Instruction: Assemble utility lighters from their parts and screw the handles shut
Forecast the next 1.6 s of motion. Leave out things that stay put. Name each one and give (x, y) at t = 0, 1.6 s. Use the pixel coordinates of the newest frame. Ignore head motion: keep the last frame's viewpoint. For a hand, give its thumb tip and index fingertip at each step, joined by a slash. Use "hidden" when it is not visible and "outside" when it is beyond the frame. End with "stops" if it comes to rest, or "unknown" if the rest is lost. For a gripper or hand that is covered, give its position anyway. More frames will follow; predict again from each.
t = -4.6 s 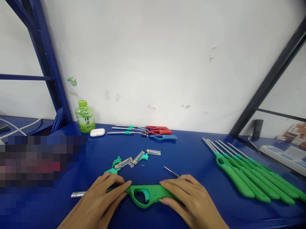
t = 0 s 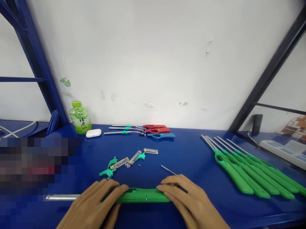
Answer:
green utility lighter: (125, 195) (116, 197)
left hand: (116, 203)/(125, 186) (120, 204)/(134, 186)
right hand: (170, 194)/(157, 192) (140, 162)/(147, 163)

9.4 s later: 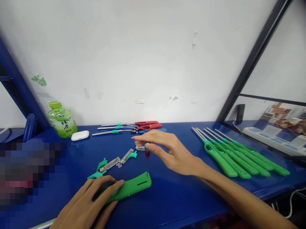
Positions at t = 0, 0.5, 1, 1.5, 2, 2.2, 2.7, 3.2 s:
right hand: (144, 148)/(130, 143) (146, 145)/(130, 143) (145, 149)/(128, 143) (145, 149)/(129, 147) (143, 151)/(130, 151) (138, 157)/(134, 152) (137, 156)/(137, 156) (143, 148)/(137, 148)

